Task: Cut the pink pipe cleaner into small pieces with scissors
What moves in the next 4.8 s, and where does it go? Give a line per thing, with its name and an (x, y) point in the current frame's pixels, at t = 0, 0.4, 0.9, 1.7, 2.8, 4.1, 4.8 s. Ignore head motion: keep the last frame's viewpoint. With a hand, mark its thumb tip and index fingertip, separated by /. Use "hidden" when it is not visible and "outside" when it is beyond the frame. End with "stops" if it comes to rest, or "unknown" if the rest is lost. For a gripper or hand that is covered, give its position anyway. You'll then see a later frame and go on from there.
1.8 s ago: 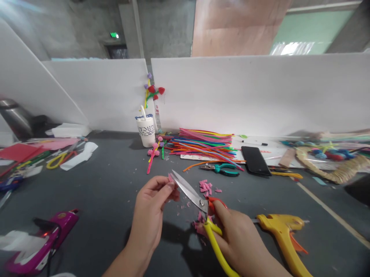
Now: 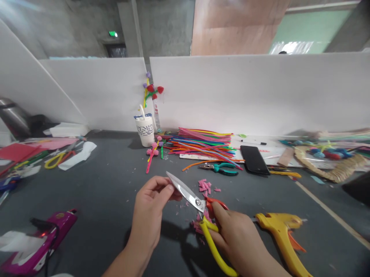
scissors with yellow and red handles: (202, 209) (220, 200) (221, 202) (221, 203) (222, 198) (231, 187) (216, 200)
small pink pipe cleaner piece: (170, 178) (197, 199) (205, 211) (193, 193) hidden hidden hidden
left hand: (174, 185)/(174, 186) (199, 203)/(199, 207) (207, 206)/(206, 221) (197, 198)/(197, 201) (203, 216)/(204, 223) (196, 214)/(199, 218) (191, 204)/(190, 201)
right hand: (203, 223)/(209, 217) (207, 207)/(207, 212) (207, 212)/(210, 218) (210, 211)/(218, 218) (214, 210)/(217, 210) (219, 197)/(218, 198) (206, 213)/(210, 216)

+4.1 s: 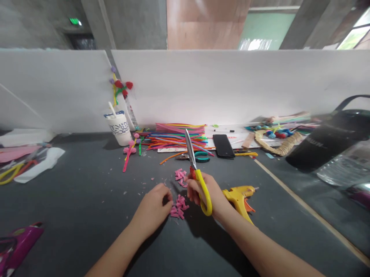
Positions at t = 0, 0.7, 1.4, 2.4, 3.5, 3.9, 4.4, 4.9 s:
scissors with yellow and red handles: (196, 171) (183, 184) (184, 185) (187, 184) (176, 196) stops
small pink pipe cleaner piece: hidden (172, 196) (167, 191) (170, 192) (141, 172) stops
left hand: (170, 200)/(172, 203) (163, 192)/(162, 190) (166, 186)/(167, 197) (169, 194)/(171, 198) (143, 177)/(144, 174) stops
right hand: (186, 181)/(186, 182) (175, 197)/(178, 199) (170, 193)/(174, 198) (176, 196)/(181, 198) (172, 209)/(181, 201) (171, 207)/(179, 200) (169, 209)/(180, 201) (168, 209)/(180, 204)

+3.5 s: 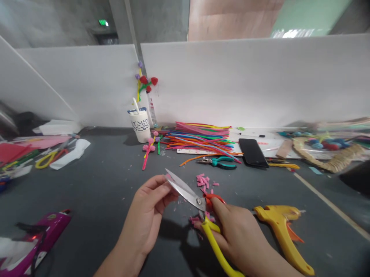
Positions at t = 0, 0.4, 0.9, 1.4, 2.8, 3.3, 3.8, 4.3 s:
scissors with yellow and red handles: (202, 208) (202, 209) (202, 209) (202, 209) (225, 197) (220, 206) (203, 205) (200, 207)
small pink pipe cleaner piece: (169, 177) (168, 177) (167, 178) (167, 178) (209, 218) (204, 213) (169, 177) (166, 177)
left hand: (171, 183)/(173, 179) (171, 184)/(172, 181) (171, 185)/(171, 180) (170, 183)/(170, 179) (213, 221)/(215, 229) (203, 212)/(201, 211) (172, 182)/(173, 181) (169, 182)/(173, 182)
right hand: (199, 223)/(208, 214) (199, 221)/(207, 213) (197, 223)/(208, 215) (196, 223)/(208, 218) (207, 207)/(210, 216) (204, 213)/(213, 218) (200, 214)/(208, 209) (196, 220)/(205, 208)

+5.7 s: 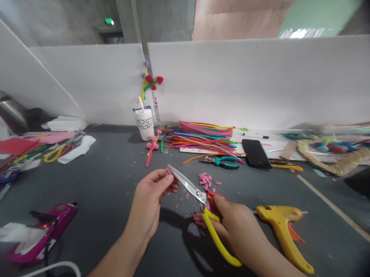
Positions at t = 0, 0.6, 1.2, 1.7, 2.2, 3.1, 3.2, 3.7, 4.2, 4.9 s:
scissors with yellow and red handles: (203, 202) (226, 195) (208, 202) (203, 202) (202, 202) (202, 201) (202, 202) (226, 191) (229, 191) (224, 200)
small pink pipe cleaner piece: (169, 172) (210, 214) (180, 178) (171, 173) (169, 172) (169, 172) (169, 173) (205, 202) (205, 202) (208, 208)
left hand: (174, 176)/(176, 177) (214, 215)/(216, 222) (184, 183)/(185, 183) (175, 178)/(178, 178) (174, 178)/(177, 179) (173, 177)/(175, 177) (173, 177)/(175, 178) (209, 207)/(210, 214) (209, 207)/(208, 212) (209, 208)/(208, 209)
right hand: (201, 212)/(213, 214) (209, 205)/(212, 212) (203, 219)/(210, 215) (200, 216)/(207, 205) (201, 216)/(209, 209) (203, 217)/(212, 214) (203, 215)/(212, 215) (211, 200)/(210, 205) (211, 199)/(216, 209) (210, 209)/(217, 214)

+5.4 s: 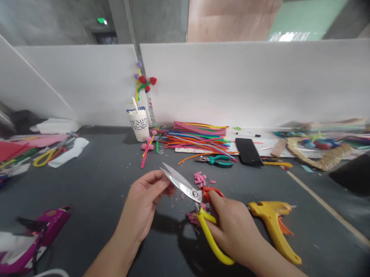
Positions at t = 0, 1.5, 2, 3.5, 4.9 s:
scissors with yellow and red handles: (198, 201) (198, 203) (197, 202) (211, 195) (216, 193)
small pink pipe cleaner piece: (166, 175) (163, 172) (162, 173) (201, 211) (204, 208)
left hand: (170, 179)/(172, 178) (168, 178)/(169, 177) (166, 178)/(169, 176) (203, 201)/(209, 219) (209, 213)/(206, 213)
right hand: (199, 214)/(205, 205) (199, 215)/(206, 207) (198, 216)/(207, 209) (204, 213)/(207, 213) (202, 205)/(207, 208)

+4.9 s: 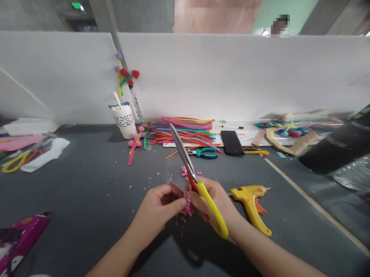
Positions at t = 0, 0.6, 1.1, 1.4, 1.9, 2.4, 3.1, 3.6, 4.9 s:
scissors with yellow and red handles: (197, 182) (185, 192) (182, 194) (182, 194) (182, 195) (182, 195) (192, 188) (203, 174) (202, 180)
small pink pipe cleaner piece: (186, 198) (151, 169) (146, 167) (145, 167) (146, 168) (145, 167) (168, 182) (178, 189) (182, 195)
left hand: (190, 201)/(188, 202) (155, 174)/(154, 175) (150, 174)/(150, 172) (150, 174)/(151, 172) (149, 173)/(150, 171) (149, 172)/(149, 170) (169, 186)/(168, 190) (175, 194)/(175, 202) (183, 198)/(182, 201)
right hand: (184, 195)/(189, 197) (187, 205)/(189, 202) (183, 206)/(186, 198) (184, 206)/(187, 198) (184, 209)/(188, 202) (183, 207)/(189, 206) (183, 197)/(185, 197) (189, 187)/(194, 192) (191, 194)/(187, 194)

